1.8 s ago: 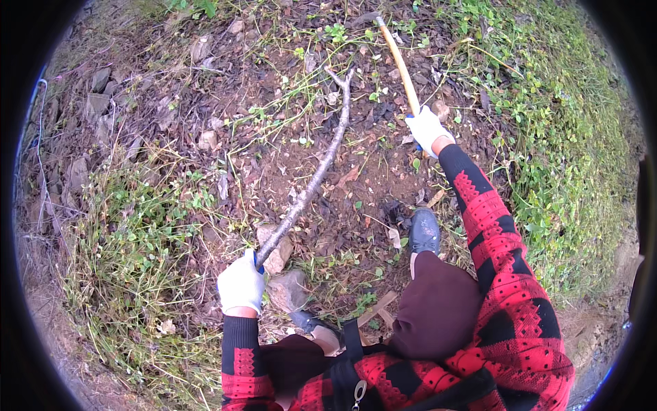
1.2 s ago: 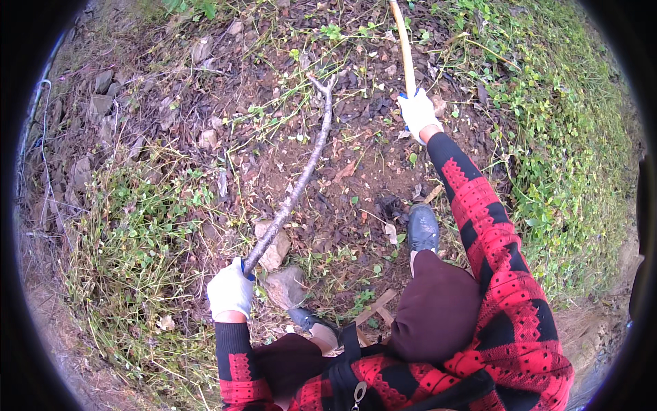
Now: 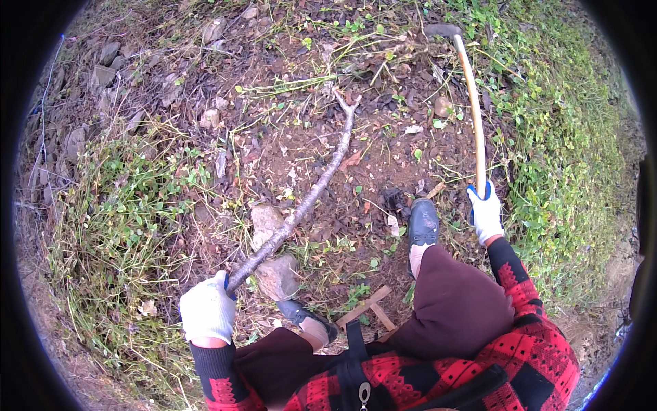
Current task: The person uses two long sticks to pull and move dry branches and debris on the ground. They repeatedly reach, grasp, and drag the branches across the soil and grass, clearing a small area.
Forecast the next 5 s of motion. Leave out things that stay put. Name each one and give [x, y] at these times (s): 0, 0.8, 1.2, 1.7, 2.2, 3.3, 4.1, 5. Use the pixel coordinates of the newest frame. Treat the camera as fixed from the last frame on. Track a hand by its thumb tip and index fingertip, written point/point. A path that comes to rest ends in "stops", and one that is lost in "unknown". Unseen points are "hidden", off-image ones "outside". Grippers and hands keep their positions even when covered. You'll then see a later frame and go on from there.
forked wooden branch: [316, 191] [316, 187] [316, 194] [310, 209] [320, 201] [324, 181] [323, 183] [318, 188]
long wooden-handled sickle: [476, 111] [440, 70] [425, 114] [423, 30] outside outside [360, 30] [368, 53]
bunch of cut green weed stems: [323, 74] [323, 74] [330, 72] [303, 68] [303, 68] [303, 68] [303, 68] [289, 76]
left hand: [228, 293]/[221, 285] [232, 287]/[226, 279] [229, 301]/[224, 290] [235, 307]/[227, 299] [252, 309]/[242, 301] [261, 296]/[247, 285] stops
right hand: [470, 190]/[477, 188] [439, 121]/[448, 119] [450, 209]/[456, 195] [439, 101]/[454, 77] [335, 20]/[349, 16] [361, 22]/[371, 17] [383, 72]/[390, 66] [383, 93]/[392, 93]

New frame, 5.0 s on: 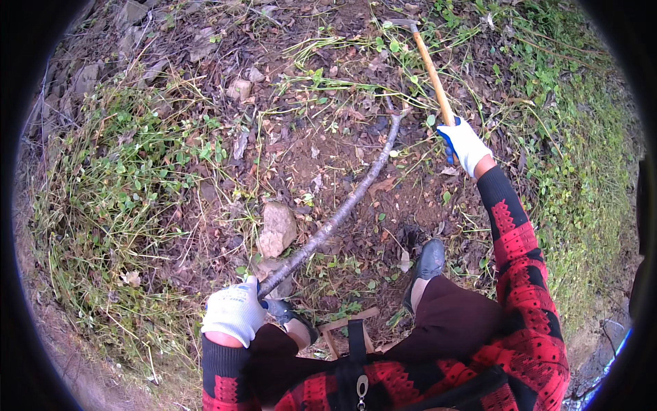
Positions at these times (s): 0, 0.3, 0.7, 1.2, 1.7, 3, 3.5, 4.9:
forked wooden branch: [346, 209] [339, 215] [367, 271] [140, 378] hidden [88, 301] [109, 297] [321, 133]
long wooden-handled sickle: [434, 79] [452, 119] [456, 186] hidden hidden [546, 189] [505, 231] [465, 210]
bunch of cut green weed stems: [354, 82] [370, 107] [372, 239] hidden hidden hidden hidden hidden
left hand: [265, 305]/[250, 289] [256, 293]/[248, 281] [343, 316]/[329, 322] [211, 393]/[210, 387] [86, 378]/[91, 383] [134, 327]/[137, 333] [169, 363]/[157, 361] [223, 216]/[213, 192]
right hand: [436, 127]/[444, 129] [465, 194]/[474, 185] [453, 245]/[463, 239] [226, 338]/[267, 323] unknown

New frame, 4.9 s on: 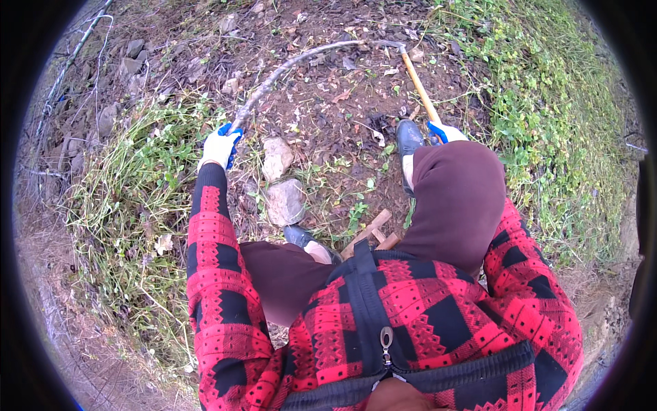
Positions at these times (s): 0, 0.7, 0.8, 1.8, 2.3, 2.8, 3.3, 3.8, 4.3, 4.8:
forked wooden branch: [287, 66] [205, 89] [249, 94] [270, 122] [277, 115] [286, 106] [282, 113] [283, 111] [287, 105] [295, 98]
long wooden-handled sickle: [419, 87] [417, 91] [416, 90] [453, 61] [478, 20] [485, 33] [475, 27] [473, 47] [510, 105] [472, 94]
left hand: [238, 135]/[230, 128] [177, 202]/[173, 204] [195, 202]/[185, 200] [222, 221]/[211, 211] [223, 218]/[211, 207] [235, 199]/[224, 192] [245, 199]/[231, 190] [249, 188]/[236, 180] [247, 175]/[233, 162] [244, 161]/[235, 149]
right hand: [435, 140]/[439, 144] [433, 151]/[438, 154] [433, 153]/[438, 156] [441, 105]/[449, 107] [471, 52]/[485, 54] [508, 67]/[512, 70] [498, 61]/[503, 61] [480, 88]/[486, 88] [517, 170]/[523, 167] [485, 158]/[496, 156]

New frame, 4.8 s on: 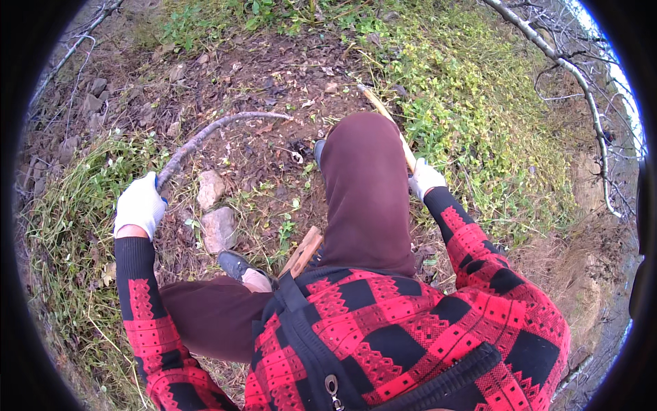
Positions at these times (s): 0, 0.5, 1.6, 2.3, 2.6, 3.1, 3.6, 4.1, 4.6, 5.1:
forked wooden branch: [203, 134] [217, 107] [283, 63] [296, 72] [310, 76] [308, 74] [304, 80] [305, 80] [302, 88] [299, 91]
long wooden-handled sickle: [386, 113] [409, 118] [396, 59] [450, 113] [433, 126] [474, 129] [521, 196] [490, 191] [507, 212] [478, 302]
left hand: [158, 196]/[151, 184] [155, 158]/[154, 139] [223, 94]/[231, 79] [252, 100]/[254, 94] [250, 103]/[255, 94] [231, 99]/[237, 83] [232, 109]/[234, 90] [229, 111]/[232, 91] [229, 125]/[229, 105] [237, 132]/[234, 111]
right hand: [410, 173]/[423, 169] [404, 159]/[408, 163] [411, 88]/[419, 86] [455, 182]/[464, 180] [432, 189]/[441, 192] [445, 180]/[451, 185] [494, 195]/[490, 200] [449, 198]/[454, 208] [495, 212]/[495, 218] [494, 280]/[491, 285]

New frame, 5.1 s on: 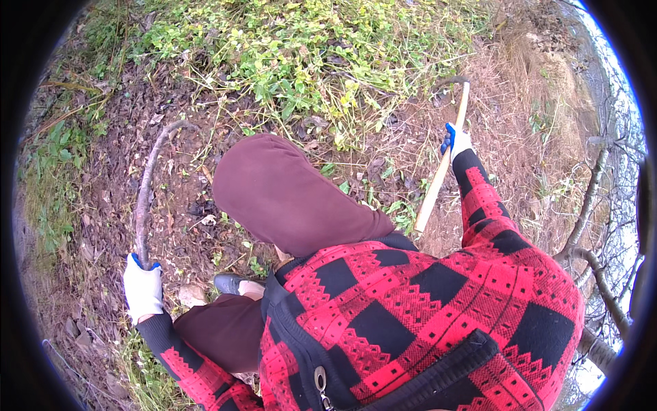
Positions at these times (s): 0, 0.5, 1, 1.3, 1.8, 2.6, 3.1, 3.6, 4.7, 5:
forked wooden branch: [146, 183] [150, 188] [140, 221] [148, 196] [146, 192] [102, 230] [118, 213] [95, 223] [168, 124] [250, 103]
long wooden-handled sickle: [450, 152] [304, 80] [159, 137] [269, 114] [397, 132] [244, 127] [404, 126] [206, 132] [422, 127] [426, 106]
left hand: [154, 265]/[137, 255] [158, 268]/[140, 253] [154, 270]/[141, 258] [158, 269]/[139, 254] [149, 266]/[128, 250] [133, 310]/[115, 304] [137, 296]/[116, 285] [127, 307]/[108, 300] [156, 227]/[136, 215] [199, 196]/[178, 173]
right hand: [447, 122]/[449, 129] [339, 75]/[331, 75] [161, 67]/[161, 81] [276, 3]/[280, 19] [408, 107]/[404, 113] [206, 84]/[214, 92] [425, 86]/[419, 101] [229, 99]/[223, 104] [416, 101]/[418, 111] [433, 87]/[433, 94]

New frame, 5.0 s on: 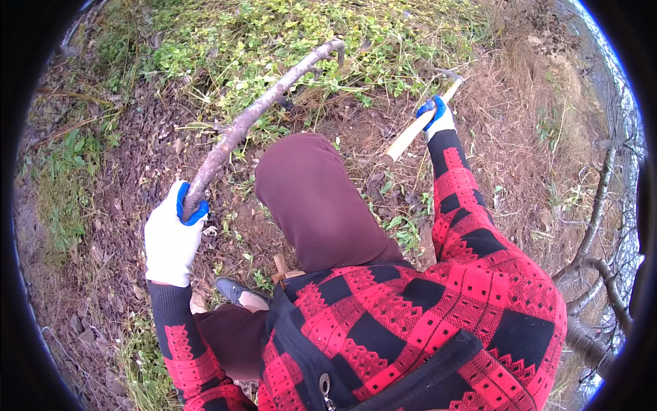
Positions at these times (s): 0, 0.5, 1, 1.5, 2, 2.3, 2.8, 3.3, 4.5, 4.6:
forked wooden branch: [248, 117] [285, 118] [174, 124] [195, 137] [225, 143] [247, 147] [241, 138] [234, 153] [189, 153] [190, 153]
long wooden-handled sickle: [428, 115] [433, 125] [324, 104] [402, 146] [374, 153] [410, 170] [408, 98] [387, 141] [399, 130] [402, 132]
left hand: [201, 206]/[182, 184] [223, 145]/[224, 138] [116, 234]/[113, 220] [175, 246]/[170, 247] [215, 246]/[208, 247] [222, 251]/[213, 253] [228, 253]/[217, 254] [205, 269]/[197, 270] [171, 240]/[165, 239] [172, 240]/[165, 238]
right hand: [434, 95]/[435, 102] [449, 114]/[446, 119] [323, 72]/[327, 81] [399, 126]/[403, 135] [362, 150]/[370, 153] [402, 179]/[407, 182] [395, 102]/[407, 106] [379, 152]/[385, 155] [399, 145]/[407, 141] [403, 155]/[412, 151]

